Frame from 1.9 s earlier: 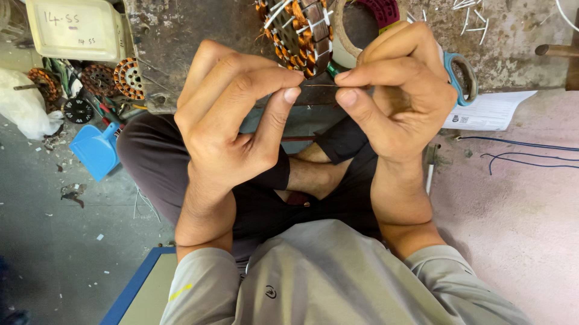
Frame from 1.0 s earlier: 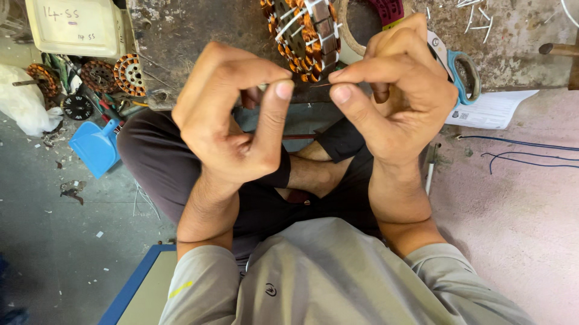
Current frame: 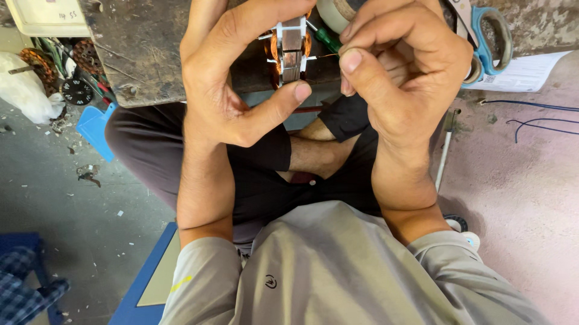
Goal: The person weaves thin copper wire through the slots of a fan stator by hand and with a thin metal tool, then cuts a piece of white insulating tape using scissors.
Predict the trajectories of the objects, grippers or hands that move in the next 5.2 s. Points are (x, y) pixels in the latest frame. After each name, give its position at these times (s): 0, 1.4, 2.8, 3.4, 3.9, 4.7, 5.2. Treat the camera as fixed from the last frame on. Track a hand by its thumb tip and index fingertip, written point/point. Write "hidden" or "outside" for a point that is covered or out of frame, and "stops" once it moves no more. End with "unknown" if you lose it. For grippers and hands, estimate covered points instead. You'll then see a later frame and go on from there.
copper-wound fan stator: (290, 41) (285, 25) (289, 24) (291, 20) (293, 23) (293, 25) (291, 20)
thin copper wire: (327, 56) (319, 50) (229, 62) (248, 79) (280, 59) (274, 58) (267, 52)
left hand: (303, 83)/(289, 12) (261, 69)/(242, 42) (212, 66)/(191, 68) (231, 97)/(200, 95) (272, 59)/(271, 46) (272, 58)/(263, 50) (261, 58)/(254, 47)
right hand: (347, 46)/(357, 50) (336, 48)/(340, 42) (288, 86)/(342, 26) (291, 83)/(330, 50) (293, 86)/(329, 48) (283, 79)/(320, 39) (283, 82)/(314, 43)

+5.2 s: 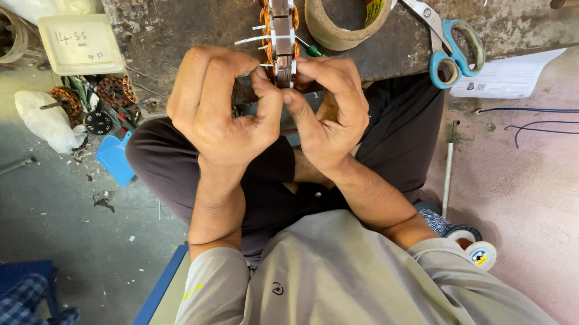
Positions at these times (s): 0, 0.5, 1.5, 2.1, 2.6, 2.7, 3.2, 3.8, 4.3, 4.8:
copper-wound fan stator: (280, 39) (281, 37) (274, 50) (308, 56) (341, 37) (364, 6) (346, 6) (306, 6) (306, 12) (311, 8)
thin copper wire: (261, 65) (249, 62) (228, 74) hidden hidden hidden hidden hidden hidden hidden
left hand: (256, 72)/(249, 62) (233, 63)/(227, 66) (266, 111)/(246, 96) (264, 93)/(262, 79) (259, 73)/(258, 35) (287, 59)/outside (293, 61)/outside (301, 65)/(283, 18) (336, 53)/(326, 19) (323, 55)/(316, 35)
right hand: (278, 93)/(302, 57) (283, 90)/(308, 59) (271, 100)/(279, 29) (304, 117)/outside (309, 103)/(401, 11) (329, 78)/(420, 5) (304, 66)/(393, 14) (313, 64)/outside (351, 33)/(356, 8) (377, 58)/(362, 36)

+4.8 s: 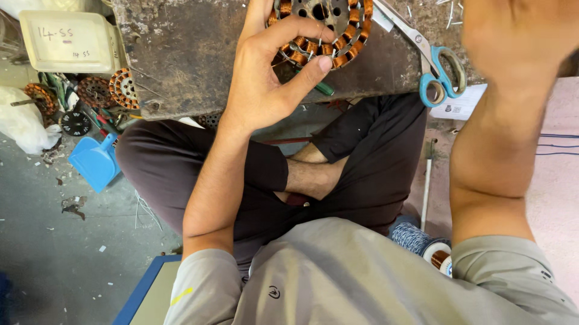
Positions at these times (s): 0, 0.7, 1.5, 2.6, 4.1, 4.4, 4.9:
left hand: (327, 60)/(322, 41) (327, 47)/(327, 31) (352, 31)/(351, 15) (337, 58)/(330, 51) (341, 34)/(326, 33) (340, 36)/(330, 33) (338, 31)/(331, 26)
right hand: (382, 61)/(372, 40) (373, 39)/(359, 35) (391, 47)/(372, 40) (378, 40)/(363, 43) (381, 41)/(362, 35) (373, 39)/(359, 33) (360, 38)/(354, 34)

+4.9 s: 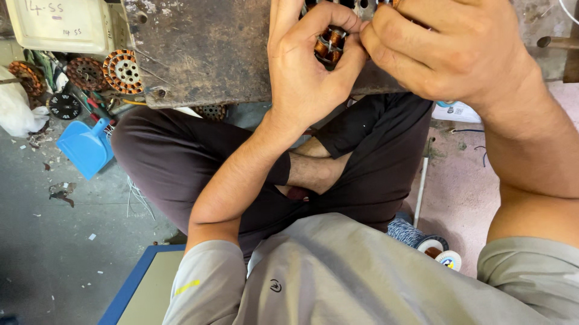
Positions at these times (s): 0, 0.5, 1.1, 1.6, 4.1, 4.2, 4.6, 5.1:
copper-wound fan stator: (348, 9) (343, 14) (339, 19) (337, 21) (343, 24) (343, 24) (348, 25) (351, 15)
left hand: (363, 26)/(357, 20) (359, 29)/(354, 26) (355, 33)/(355, 28) (359, 30)/(358, 26) (359, 37)/(360, 28) (358, 37)/(360, 31) (360, 40)/(360, 32) (364, 37)/(360, 30)

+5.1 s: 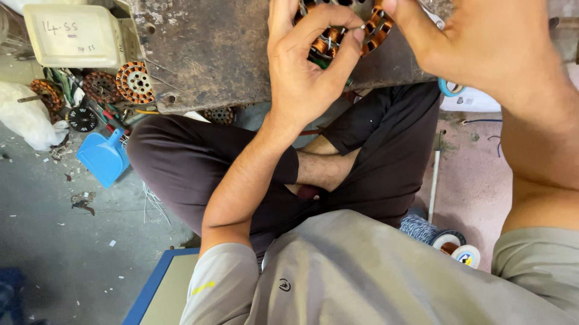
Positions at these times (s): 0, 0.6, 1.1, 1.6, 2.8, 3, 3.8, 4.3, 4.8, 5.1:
thin copper wire: hidden hidden (399, 27) (391, 48) (390, 55) stops
left hand: (356, 29)/(351, 22) (364, 66)/(396, 35) (379, 44)/(382, 30) (382, 41)/(384, 32) (377, 64)/(388, 48) (381, 57)/(384, 50) (378, 57)/(381, 48) (376, 56)/(380, 40) stops
right hand: (400, 19)/(412, 10) (404, 60)/(411, 49) (430, 46)/(425, 38) (413, 71)/(416, 60) (417, 70)/(416, 59) (418, 66)/(418, 53) (412, 64)/(411, 49) (414, 67)/(412, 52) (403, 66)/(409, 57) (413, 73)/(416, 57)

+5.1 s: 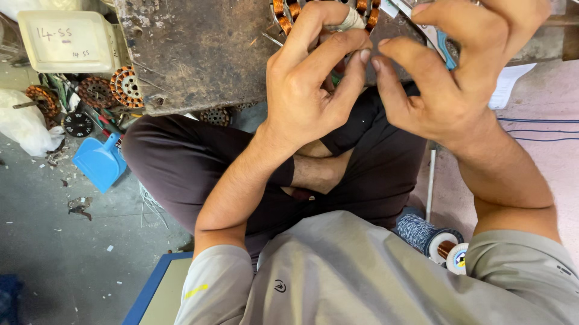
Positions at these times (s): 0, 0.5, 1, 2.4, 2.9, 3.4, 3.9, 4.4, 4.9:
copper-wound fan stator: (326, 6) outside hidden hidden hidden hidden hidden outside outside
thin copper wire: (373, 50) (379, 36) hidden hidden hidden hidden hidden hidden hidden
left hand: (361, 53)/(362, 38) (356, 44)/(360, 29) (150, 16)/(125, 16) outside outside outside/(6, 109) (159, 100)/(108, 85) (169, 85)/(132, 46) (167, 86)/(135, 60)
right hand: (401, 70)/(402, 54) (401, 57)/(407, 38) unknown

